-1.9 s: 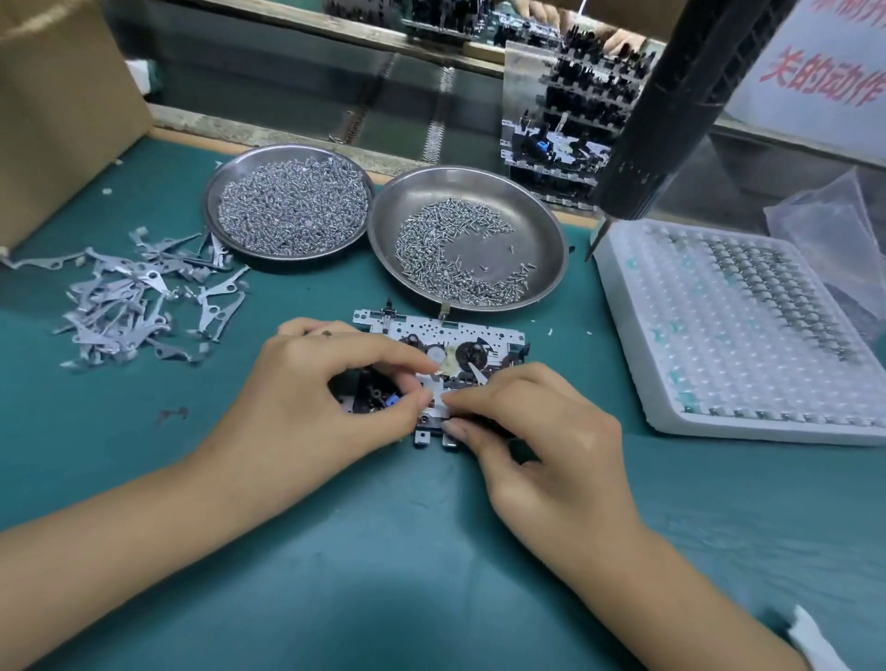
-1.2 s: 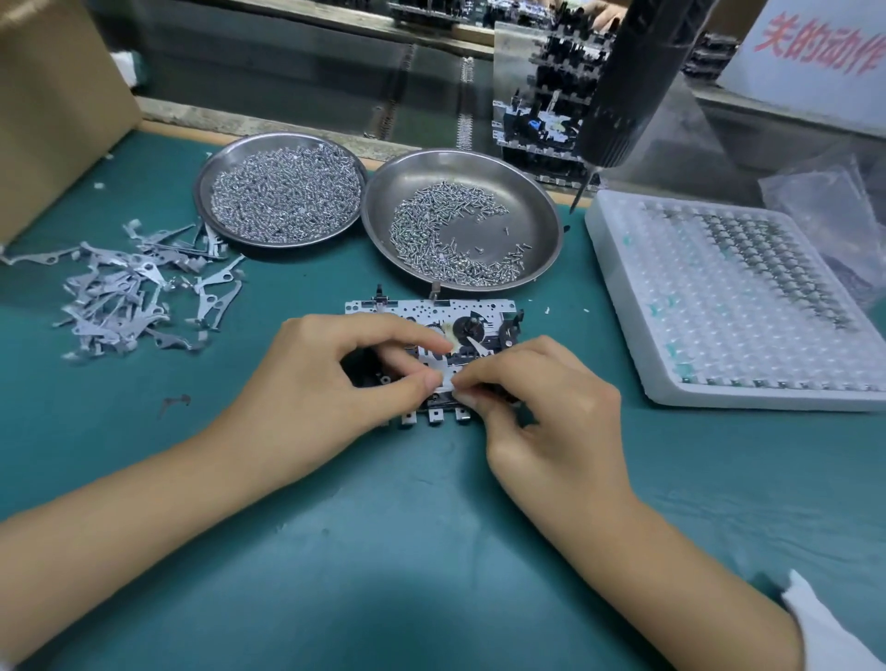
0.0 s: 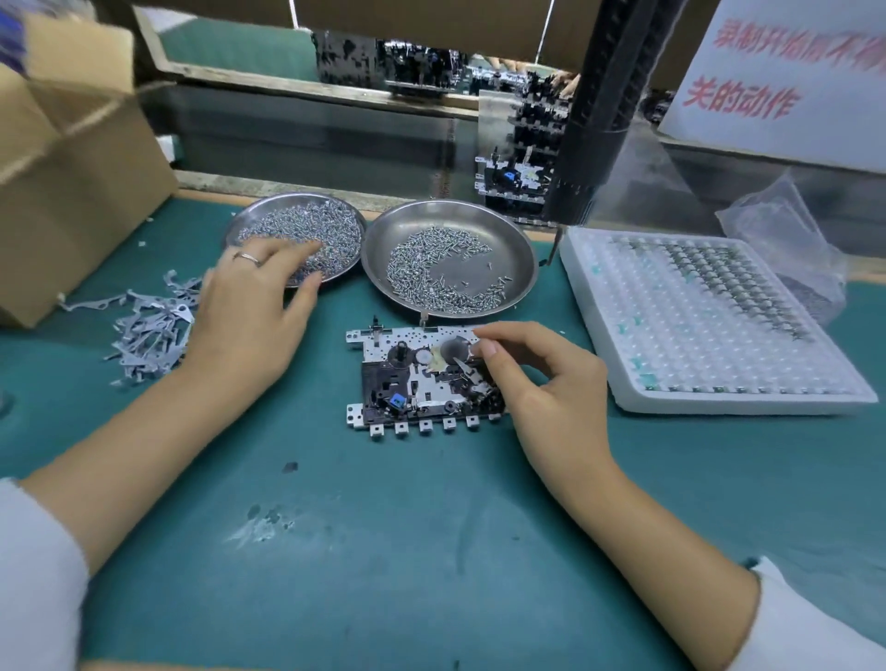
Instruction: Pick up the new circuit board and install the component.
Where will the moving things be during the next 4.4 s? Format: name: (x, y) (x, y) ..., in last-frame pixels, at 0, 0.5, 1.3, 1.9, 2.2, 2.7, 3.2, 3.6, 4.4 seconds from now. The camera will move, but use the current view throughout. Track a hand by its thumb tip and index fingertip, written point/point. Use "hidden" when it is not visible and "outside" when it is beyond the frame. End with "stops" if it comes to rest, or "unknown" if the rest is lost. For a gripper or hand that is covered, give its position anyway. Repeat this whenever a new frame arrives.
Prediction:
left hand: (313, 274)/(315, 248) (314, 251)/(312, 254) (284, 253)/(298, 238) (321, 239)/(320, 241) (325, 243)/(314, 240) (471, 318)/(455, 266) (465, 323)/(446, 262) (462, 315)/(448, 260) (463, 316)/(449, 264)
right hand: (481, 346)/(471, 335) (480, 346)/(467, 335) (454, 289)/(453, 298) (469, 271)/(449, 264) (460, 280)/(453, 268) (468, 301)/(462, 280) (464, 312)/(461, 296) stops

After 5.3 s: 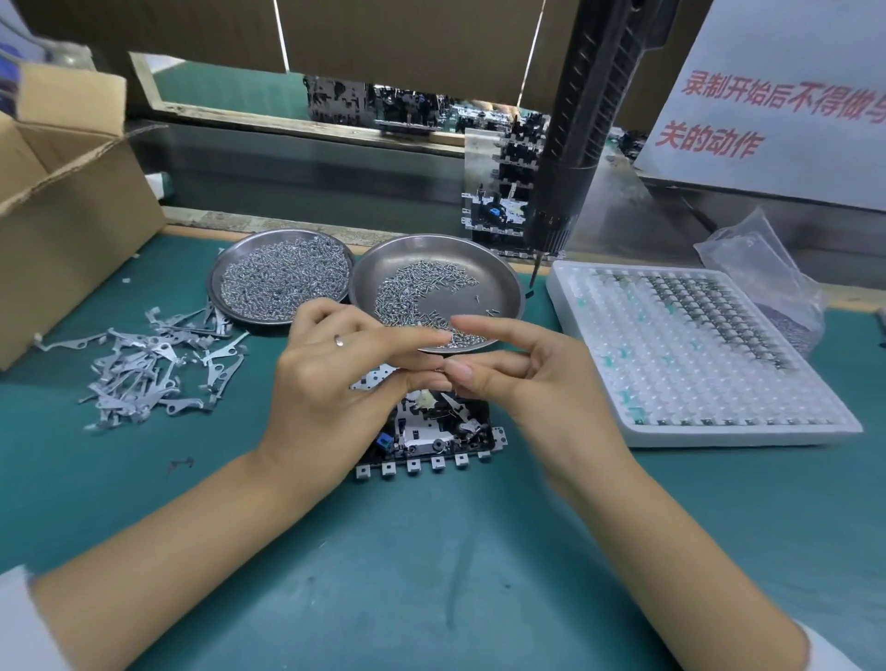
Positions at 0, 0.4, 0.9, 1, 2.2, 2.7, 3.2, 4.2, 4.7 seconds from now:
small green and silver component: hidden hidden hidden hidden hidden hidden (475, 355) (456, 362) (449, 364)
left hand: (451, 365)/(446, 319) (450, 363)/(444, 324) (415, 327)/(426, 324) (421, 327)/(421, 324) (412, 338)/(420, 322) (421, 342)/(429, 311) (440, 355)/(441, 332) (452, 369)/(456, 346) (455, 373)/(455, 333)
right hand: (441, 367)/(447, 319) (439, 368)/(445, 324) (455, 343)/(447, 304) (452, 343)/(443, 306) (763, 343)/(717, 294) (767, 333)/(737, 310) (486, 369)/(484, 352) (460, 369)/(455, 343) (454, 371)/(443, 345)

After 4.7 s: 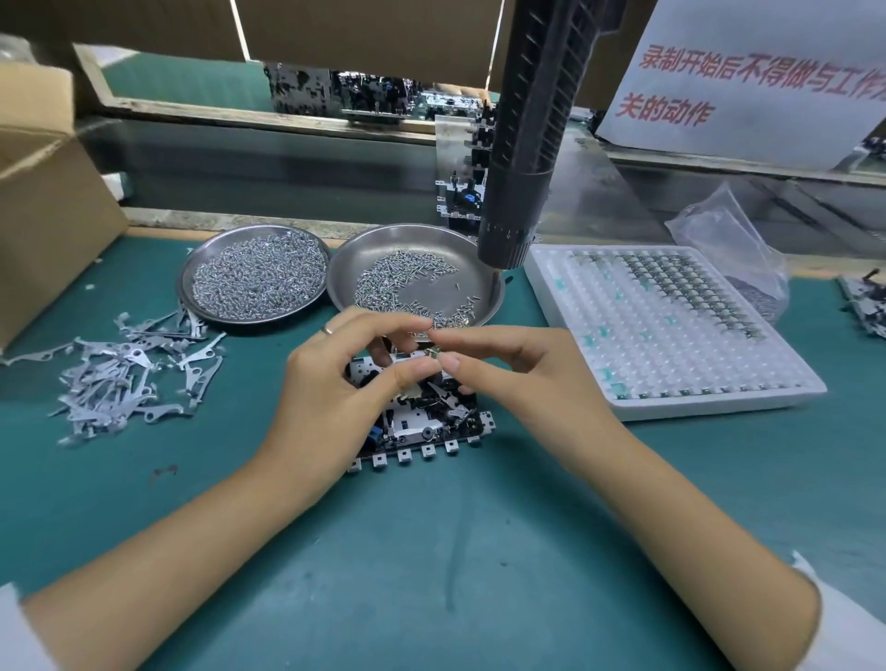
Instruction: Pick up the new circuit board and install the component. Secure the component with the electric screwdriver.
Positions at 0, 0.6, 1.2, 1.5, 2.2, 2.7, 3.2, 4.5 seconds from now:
black electric screwdriver: (536, 118) (536, 118) (536, 118) (536, 118) (536, 118) (536, 118) outside (482, 203)
small green and silver component: (433, 351) (432, 383) (410, 417) (406, 425) (405, 431) (414, 426) (412, 426) (405, 429)
left hand: (439, 360)/(437, 321) (443, 389)/(451, 339) (395, 374)/(402, 353) (351, 344)/(370, 334) (409, 439)/(419, 387) (415, 442)/(420, 406) (420, 444)/(426, 416) (419, 440)/(415, 418)
right hand: (439, 358)/(427, 333) (433, 388)/(427, 383) (418, 432)/(405, 417) (415, 435)/(404, 423) (417, 438)/(399, 417) (458, 394)/(423, 391) (500, 97)/(611, 17) (415, 225)/(451, 219)

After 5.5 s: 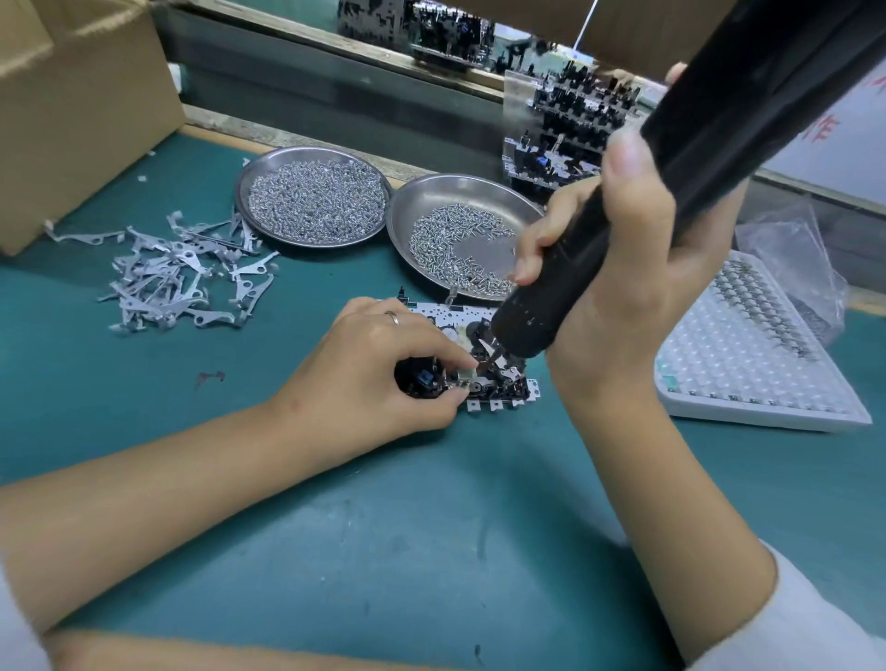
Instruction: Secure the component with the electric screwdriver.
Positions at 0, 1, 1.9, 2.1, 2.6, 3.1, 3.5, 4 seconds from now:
black and silver circuit board mechanism: (458, 357) (458, 357) (458, 357) (458, 357) (458, 357) (458, 357) (458, 357) (464, 381)
black electric screwdriver: (678, 152) outside stops
left hand: (468, 394)/(477, 369) (456, 383)/(450, 374) (458, 383)/(439, 381) (459, 380)/(440, 378) (476, 393)/(479, 367) (481, 386)/(481, 362) (457, 319)/(469, 308) (421, 293)/(428, 295)
right hand: (600, 141)/(621, 153) (510, 304)/(478, 306) (503, 312)/(476, 317) (504, 311)/(477, 314) (493, 316)/(468, 314) (494, 315)/(468, 315) (513, 313)/(488, 307) (398, 426)/(398, 395)

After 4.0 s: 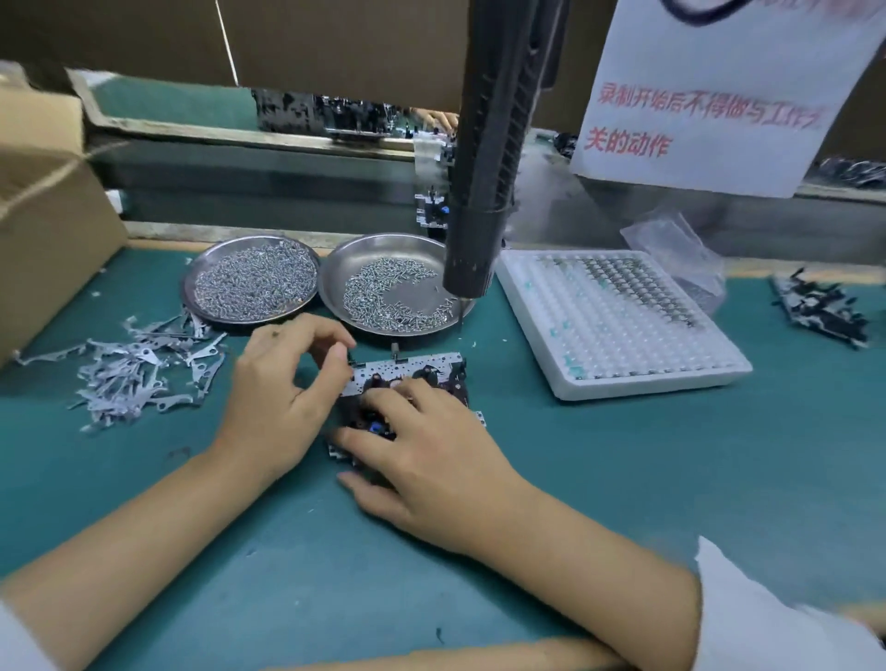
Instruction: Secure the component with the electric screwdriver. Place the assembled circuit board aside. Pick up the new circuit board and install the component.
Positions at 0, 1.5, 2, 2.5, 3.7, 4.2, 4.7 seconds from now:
flat gray metal lever: hidden hidden hidden hidden hidden (199, 340) (388, 349)
left hand: (341, 342)/(352, 343) (337, 345)/(335, 360) (432, 200)/(433, 189) (416, 184)/(428, 185) (211, 394)/(190, 368) (182, 342)/(202, 322) (382, 344)/(391, 314)
right hand: (346, 458)/(348, 432) (412, 335)/(392, 319) (416, 336)/(390, 323) (425, 329)/(397, 316) (378, 433)/(357, 394) (369, 422)/(357, 390) (398, 357)/(390, 343)

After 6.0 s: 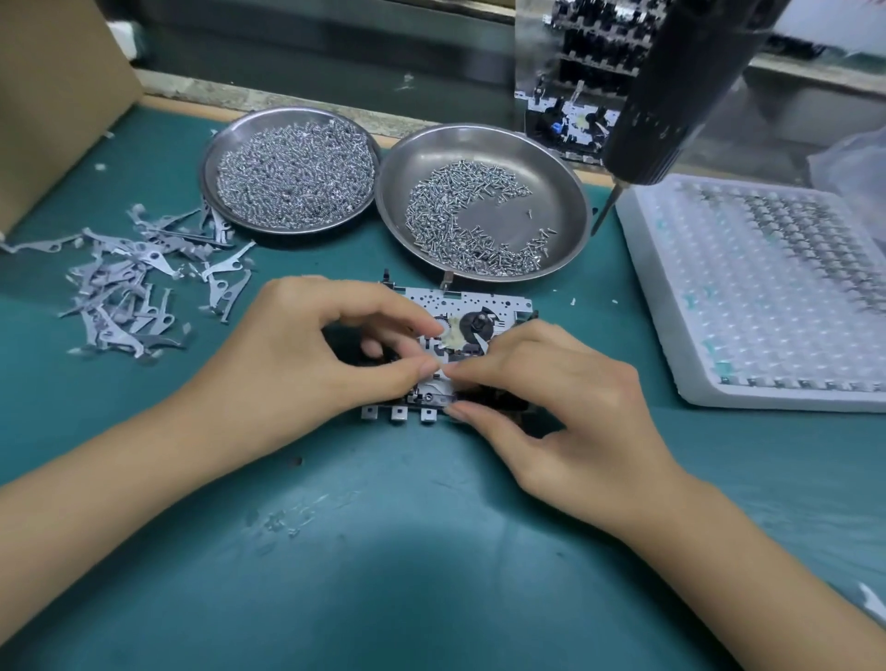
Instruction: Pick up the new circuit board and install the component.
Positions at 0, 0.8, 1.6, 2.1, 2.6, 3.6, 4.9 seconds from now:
flat gray metal lever: (440, 371) (449, 363) (457, 362) (455, 368) (457, 370) (456, 367) (454, 353)
left hand: (446, 373)/(447, 336) (448, 374)/(460, 343) (452, 365)/(464, 327) (341, 216)/(357, 205) (305, 191)/(306, 188) (293, 176)/(304, 157) (379, 207)/(410, 179)
right hand: (458, 393)/(449, 359) (479, 363)/(465, 354) (476, 364)/(463, 342) (465, 381)/(459, 345) (466, 371)/(454, 348) (478, 357)/(459, 347) (499, 222)/(483, 190)

